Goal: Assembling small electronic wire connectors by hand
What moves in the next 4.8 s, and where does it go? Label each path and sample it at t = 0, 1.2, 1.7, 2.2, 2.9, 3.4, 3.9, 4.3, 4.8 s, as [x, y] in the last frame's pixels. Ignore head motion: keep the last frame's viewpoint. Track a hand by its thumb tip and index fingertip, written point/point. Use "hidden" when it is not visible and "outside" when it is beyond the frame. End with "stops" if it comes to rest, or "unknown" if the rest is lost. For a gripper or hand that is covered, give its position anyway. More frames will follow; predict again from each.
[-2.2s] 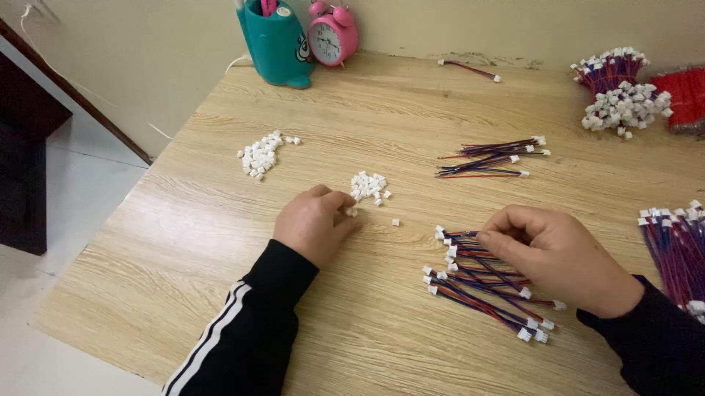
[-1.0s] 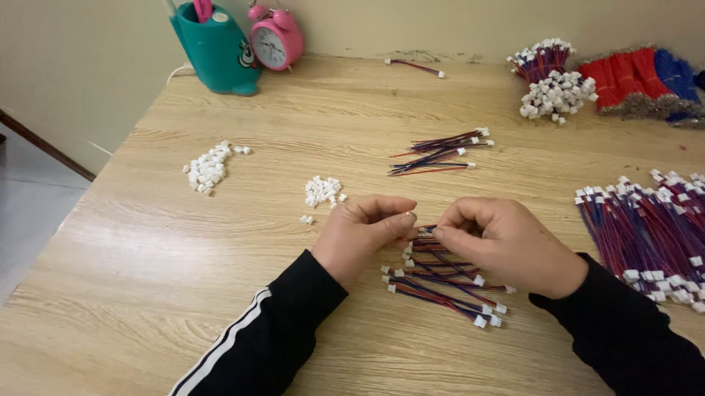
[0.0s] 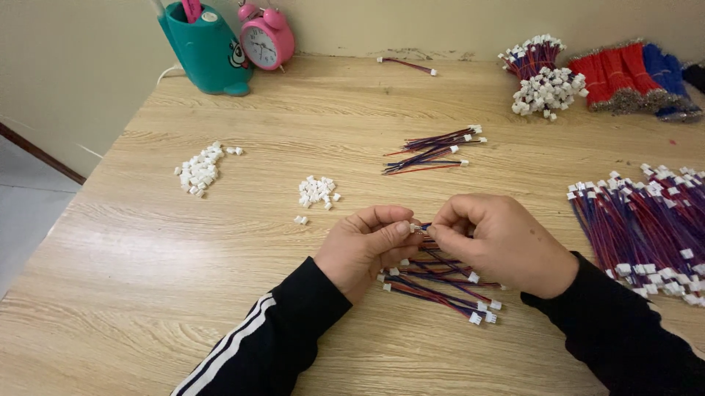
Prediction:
red, blue and black wire set with white plug: [425, 228] [423, 227] [422, 227] [432, 223] [412, 223] stops
left hand: [408, 227]/[409, 218] [414, 232]/[410, 221] [413, 229]/[411, 219] [402, 222]/[398, 213] [401, 220]/[396, 209] stops
right hand: [433, 234]/[437, 239] [429, 233]/[433, 241] [427, 235]/[427, 240] [426, 233]/[418, 222] [419, 232]/[421, 230] [417, 229]/[422, 225] [418, 222]/[430, 227] [418, 218]/[429, 228] [418, 216]/[429, 224]

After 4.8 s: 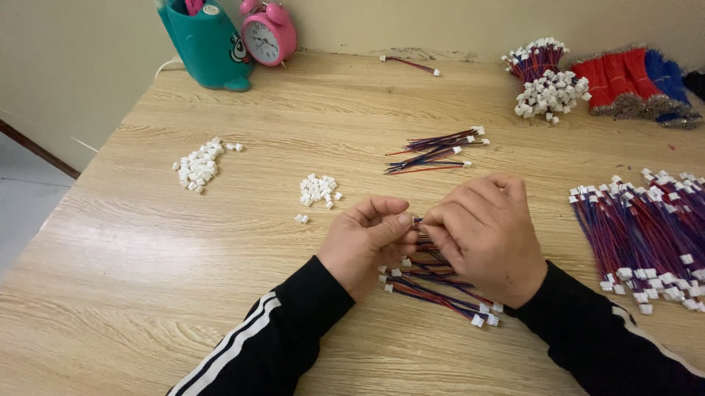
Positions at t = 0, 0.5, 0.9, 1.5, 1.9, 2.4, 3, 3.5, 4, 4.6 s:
red, blue and black wire set with white plug: [420, 220] [426, 219] [424, 219] [450, 219] [450, 215] [430, 226] stops
red, blue and black wire set with white plug: [427, 166] [427, 166] [427, 166] [427, 166] [426, 167] [445, 167] [445, 231] [450, 208] [423, 215] [424, 211]
left hand: [408, 220]/[402, 208] [407, 220]/[401, 207] [407, 221]/[402, 208] [412, 220]/[407, 213] [414, 220]/[416, 216] [395, 208]/[396, 193] [434, 234]/[441, 233] [401, 217]/[400, 226] [408, 217]/[412, 210] [407, 214]/[410, 216]
right hand: [424, 217]/[435, 226] [422, 220]/[434, 225] [427, 222]/[432, 230] [464, 190]/[464, 195] [462, 168]/[466, 153] [483, 158]/[485, 148] [443, 240]/[439, 228] [477, 215]/[477, 176] [435, 219]/[433, 223] [438, 211]/[431, 211]

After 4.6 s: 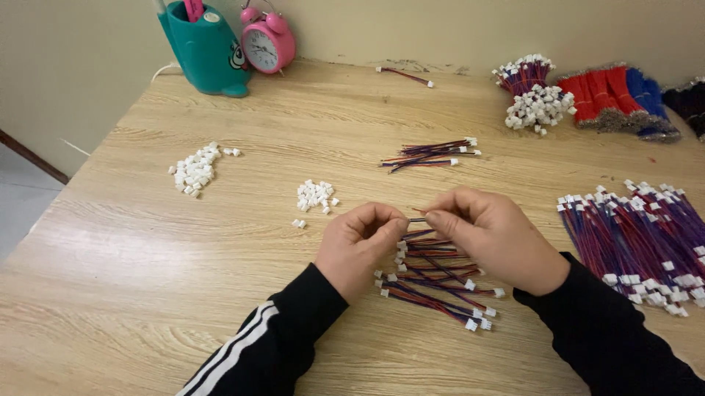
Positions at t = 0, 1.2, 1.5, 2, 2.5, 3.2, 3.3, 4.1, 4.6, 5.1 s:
red, blue and black wire set with white plug: [419, 218] [413, 233] [413, 235] [410, 242] [412, 254] [411, 252] [411, 250] [420, 237] stops
small white connector housing: [298, 223] [298, 223] [298, 223] [298, 223] [298, 223] hidden hidden hidden hidden [399, 228]
left hand: [402, 221]/[405, 223] [315, 215]/[311, 219] [319, 208]/[319, 206] [305, 233]/[306, 232] [335, 214]/[341, 208] [350, 232]/[346, 226] [363, 230]/[361, 226] [407, 237]/[406, 238] [407, 235]/[408, 236] [394, 228]/[400, 221]
right hand: [433, 218]/[425, 219] [421, 236]/[425, 248] [421, 238]/[426, 250] [418, 246]/[423, 258] [417, 252]/[423, 263] [419, 255]/[415, 257] [421, 253]/[417, 256] [425, 245]/[427, 245] [424, 238]/[421, 243] [427, 238]/[428, 242]

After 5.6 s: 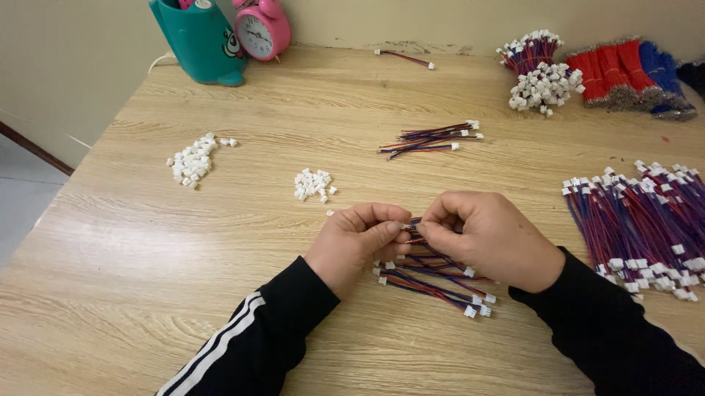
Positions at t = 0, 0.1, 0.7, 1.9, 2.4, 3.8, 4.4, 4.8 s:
right hand: [423, 227]/[426, 233] [422, 228]/[426, 233] [418, 235]/[426, 237] [415, 221]/[413, 226] [418, 237]/[417, 237] stops

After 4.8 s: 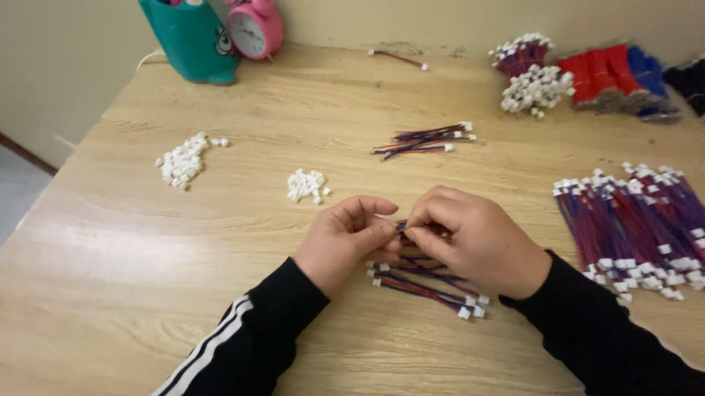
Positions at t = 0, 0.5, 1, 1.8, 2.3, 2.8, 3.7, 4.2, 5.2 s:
red, blue and black wire set with white plug: [403, 225] [428, 210] [420, 219] [420, 219] [420, 219] [420, 219] [420, 219] [420, 219] hidden
red, blue and black wire set with white plug: [415, 150] [413, 150] [435, 172] [432, 200] [415, 216] [413, 214] [413, 210] [412, 202] [409, 209]
left hand: [394, 228]/[393, 210] [391, 225]/[395, 218] [385, 198]/[385, 174] [391, 211]/[390, 222] [405, 214]/[411, 213] [396, 212]/[398, 211] [400, 208]/[402, 203] stops
right hand: [411, 232]/[415, 233] [435, 150]/[444, 149] [466, 154]/[471, 172] [471, 182]/[466, 182] [423, 211]/[419, 223] [430, 214]/[425, 222] [426, 212]/[421, 216] [425, 201]/[420, 190] [418, 209]/[408, 210]

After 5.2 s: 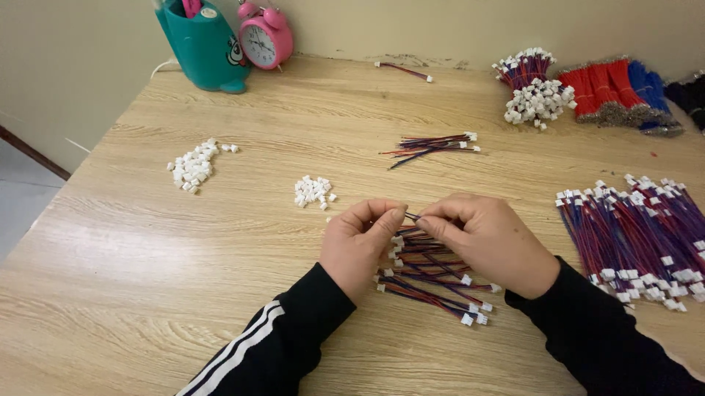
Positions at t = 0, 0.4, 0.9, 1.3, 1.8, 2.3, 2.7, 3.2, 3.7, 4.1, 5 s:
left hand: [400, 212]/[402, 213] [400, 207]/[404, 207] [401, 214]/[405, 213] [394, 204]/[403, 207] [403, 215]/[406, 220] [336, 198]/[331, 190] [343, 193]/[332, 200] [394, 220]/[403, 216] [399, 223]/[407, 220] [401, 226]/[409, 224] [403, 227]/[406, 228]
right hand: [422, 217]/[412, 218] [414, 216]/[404, 217] [418, 209]/[409, 222] [426, 213]/[418, 221] [420, 222]/[416, 225] [423, 225]/[425, 235] [421, 225]/[423, 236] [425, 229]/[427, 241] [424, 232]/[427, 240] [423, 231]/[430, 241] [420, 235]/[424, 245]

